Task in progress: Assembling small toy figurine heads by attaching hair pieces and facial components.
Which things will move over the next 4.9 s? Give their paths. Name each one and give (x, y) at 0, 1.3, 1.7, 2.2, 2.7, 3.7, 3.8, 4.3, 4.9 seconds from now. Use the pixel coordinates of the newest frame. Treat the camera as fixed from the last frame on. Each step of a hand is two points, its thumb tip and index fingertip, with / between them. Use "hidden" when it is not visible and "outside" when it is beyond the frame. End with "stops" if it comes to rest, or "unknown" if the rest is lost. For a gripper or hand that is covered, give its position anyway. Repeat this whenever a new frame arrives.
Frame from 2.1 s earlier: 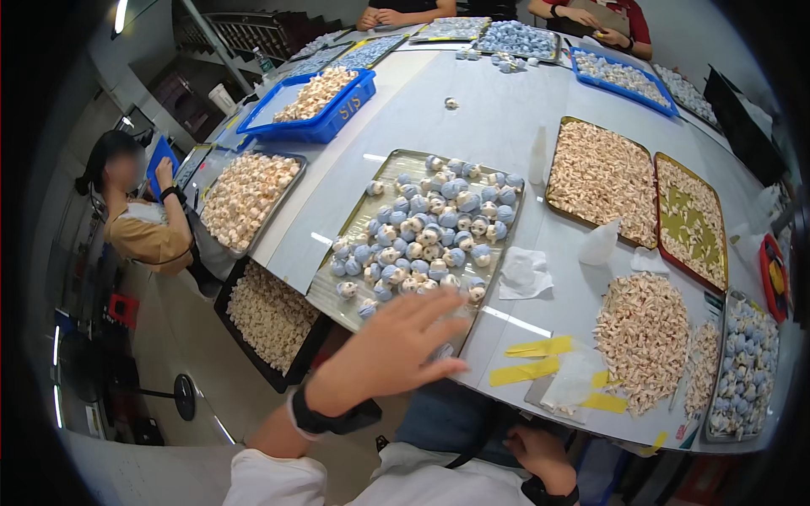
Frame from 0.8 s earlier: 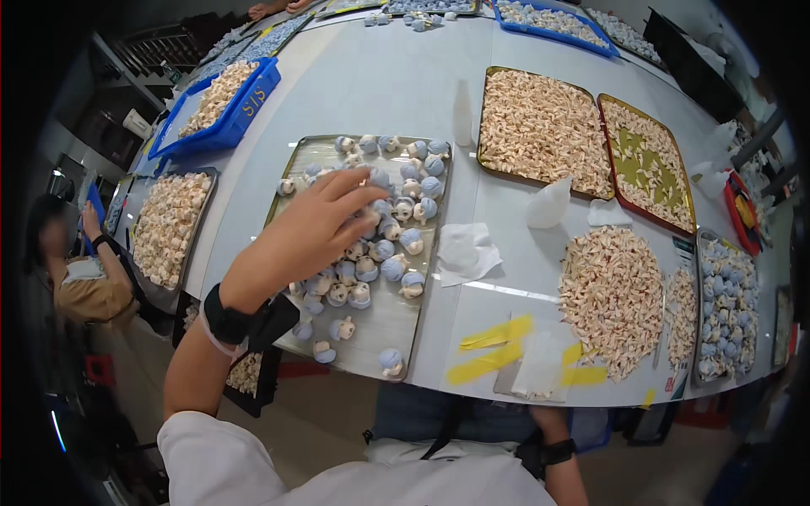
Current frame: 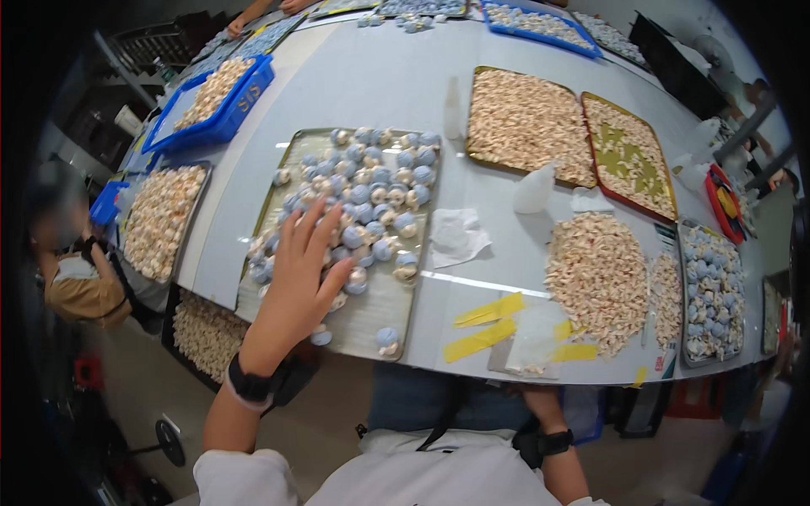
blue-haired figurine head: hidden hidden (267, 245) (452, 361) (442, 395) hidden hidden hidden hidden
small cream ear piece with red tip: hidden hidden (695, 328) (638, 354) (620, 384) (634, 445) (633, 447) (612, 431) hidden
left hand: (344, 264)/(339, 213) (320, 249)/(327, 223) (269, 258)/(266, 228) (461, 389)/(447, 342) (445, 413)/(445, 380) (436, 414)/(415, 415) (441, 418)/(419, 417) (293, 393)/(297, 395) (308, 400)/(312, 390)
right hand: (519, 375)/(515, 376) (667, 303)/(668, 298) (697, 329)/(697, 319) (640, 358)/(638, 345) (613, 390)/(622, 380) (640, 442)/(646, 439) (638, 443)/(644, 441) (617, 431)/(621, 426) (535, 444)/(539, 440)

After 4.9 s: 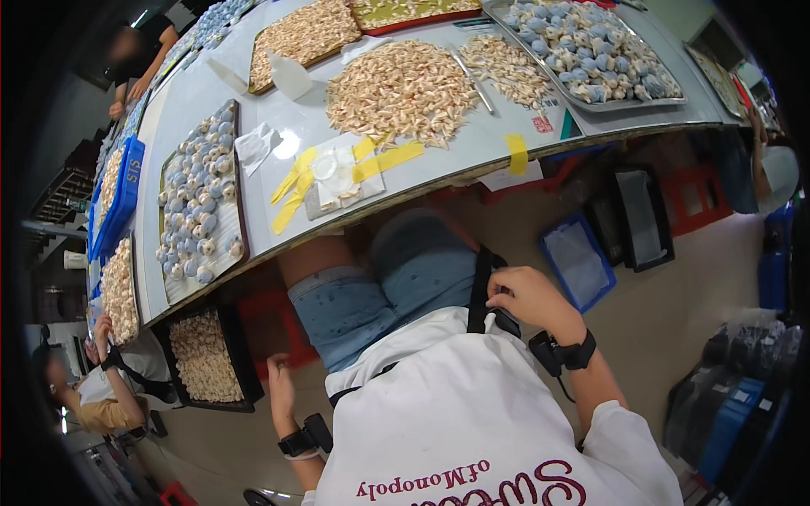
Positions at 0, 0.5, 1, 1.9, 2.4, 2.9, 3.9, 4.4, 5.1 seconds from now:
blue-haired figurine head: hidden hidden (312, 374) (313, 372) (304, 367) hidden hidden (275, 355) (281, 229)
left hand: (285, 368)/(286, 358) (306, 367)/(305, 357) (315, 375)/(317, 365) (318, 373)/(318, 365) (313, 368)/(310, 360) (316, 371)/(314, 364) (310, 360)/(303, 349) (282, 361)/(281, 346) (274, 265)/(271, 227)
right hand: (492, 302)/(495, 296) (489, 301)/(491, 295) (489, 296)/(494, 291) (485, 291)/(490, 286) (489, 291)/(495, 288) (496, 285)/(497, 283) (508, 260)/(504, 245) (504, 246)/(506, 239) (419, 168)/(423, 150)

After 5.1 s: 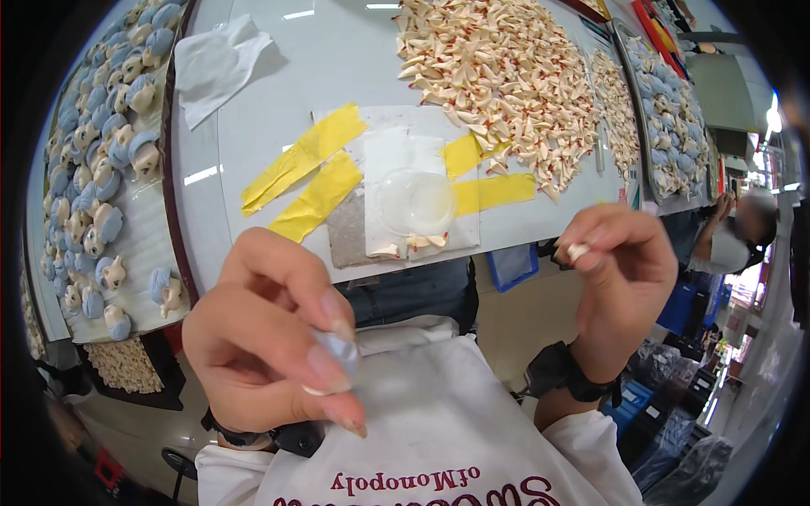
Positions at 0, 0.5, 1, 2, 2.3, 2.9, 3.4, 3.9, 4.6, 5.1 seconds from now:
blue-haired figurine head: (333, 358) (305, 352) (322, 314) (395, 370) (409, 367) (246, 303) (260, 313) (274, 323) (293, 330) (325, 315)
small cream ear piece with red tip: (577, 252) (566, 206) (459, 220) (417, 388) (425, 376) (254, 323) (268, 325) (266, 327) (264, 330) (291, 310)
small cream ear piece with red tip: hidden hidden hidden hidden hidden hidden (586, 107) (592, 189) (439, 194) (454, 208)
left hand: (354, 445)/(321, 370) (335, 419)/(319, 344) (336, 426)/(319, 366) (402, 413)/(377, 335) (402, 373)/(404, 340) (286, 343)/(219, 253) (297, 348)/(246, 271) (311, 342)/(258, 295) (316, 370)/(280, 286) (365, 376)/(307, 256)
right hand: (559, 258)/(579, 243) (555, 213)/(576, 195) (476, 220)/(490, 194) (403, 380)/(454, 381) (424, 360)/(456, 373) (556, 139)/(547, 114) (597, 121)/(593, 107) (602, 203)/(614, 178) (471, 203)/(473, 184) (471, 221)/(485, 202)

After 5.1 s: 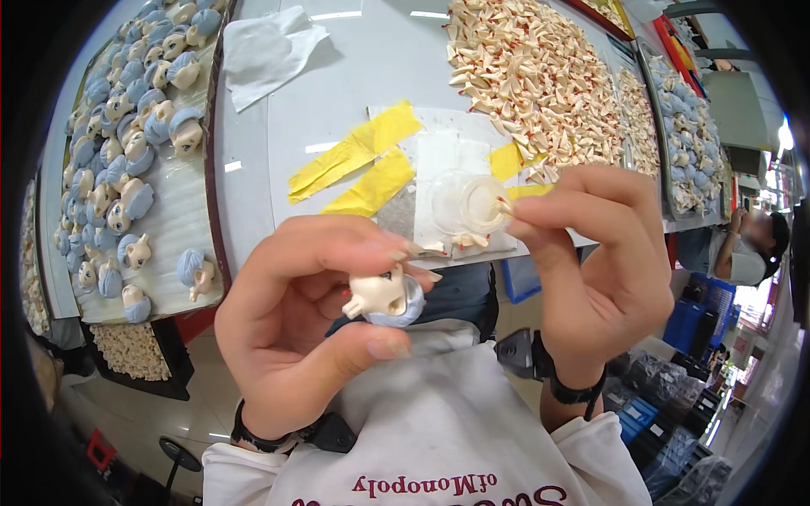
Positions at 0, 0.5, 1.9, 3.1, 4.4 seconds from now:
blue-haired figurine head: (386, 297) (413, 329) (704, 153) hidden hidden
blue-haired figurine head: hidden hidden hidden (115, 243) (358, 338)
small cream ear piece with red tip: (351, 291) (380, 330) hidden hidden hidden
small cream ear piece with red tip: (505, 206) (435, 327) hidden hidden hidden
left hand: (426, 358)/(367, 239) (438, 410)/(376, 279) (149, 319)/(96, 266) (114, 257)/(108, 235) (374, 389)/(350, 305)
right hand: (518, 220)/(536, 202) (457, 323)/(472, 324) (699, 152)/(702, 137) (672, 137)/(669, 134) (619, 201)/(639, 181)

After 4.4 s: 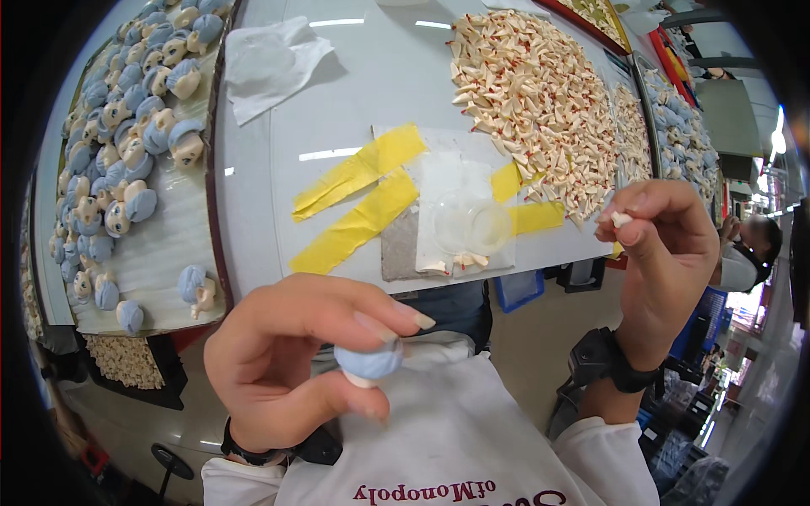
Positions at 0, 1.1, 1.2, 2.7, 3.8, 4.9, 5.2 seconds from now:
blue-haired figurine head: (368, 359) (424, 356) (426, 359) (343, 336) (318, 335) (390, 357) (387, 363)
small cream ear piece with red tip: (620, 219) (527, 364) (515, 386) (360, 355) hidden (353, 360) (354, 364)
small cream ear piece with red tip: hidden hidden hidden (560, 156) (501, 221) (427, 360) (411, 361)
left hand: (384, 407)/(360, 328) (438, 418)/(416, 317) (438, 416)/(412, 313) (390, 379)/(327, 307) (363, 396)/(330, 370) (437, 447)/(353, 306) (423, 447)/(346, 325)
right hand: (614, 222)/(634, 202) (531, 327)/(567, 313) (511, 360)/(548, 348) (579, 154)/(579, 141) (536, 226)/(536, 218) (438, 363)/(456, 355) (426, 348)/(446, 356)

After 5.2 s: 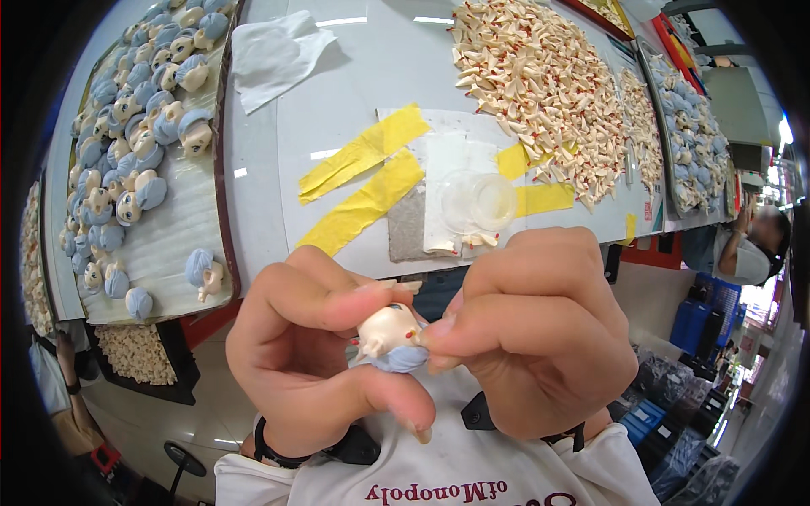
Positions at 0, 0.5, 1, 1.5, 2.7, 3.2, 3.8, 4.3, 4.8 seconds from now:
blue-haired figurine head: (392, 338) (399, 327) (726, 158) (715, 146) hidden hidden hidden hidden hidden
blue-haired figurine head: hidden hidden hidden hidden hidden (112, 252) (333, 315) (343, 303) (446, 321)
small cream ear piece with red tip: (358, 339) (369, 327) hidden hidden hidden hidden hidden hidden hidden
small cream ear piece with red tip: (418, 336) (423, 319) hidden hidden hidden hidden hidden hidden hidden
small cream ear piece with red tip: hidden hidden hidden hidden hidden (673, 143) (512, 195) (497, 195) (506, 373)
left hand: (429, 429)/(352, 300) (456, 402)/(362, 255) (246, 400)/(234, 317) (131, 342)/(124, 308) (121, 223)/(111, 176) (122, 258)/(104, 228) (297, 339)/(321, 260) (384, 365)/(326, 253) (457, 371)/(444, 278)
right hand: (435, 325)/(454, 329) (450, 337)/(466, 312) (713, 171)/(719, 139) (716, 149)/(714, 138) (647, 143)/(651, 139) (681, 154)/(681, 151) (541, 194)/(547, 177) (542, 189)/(530, 174) (495, 392)/(541, 349)

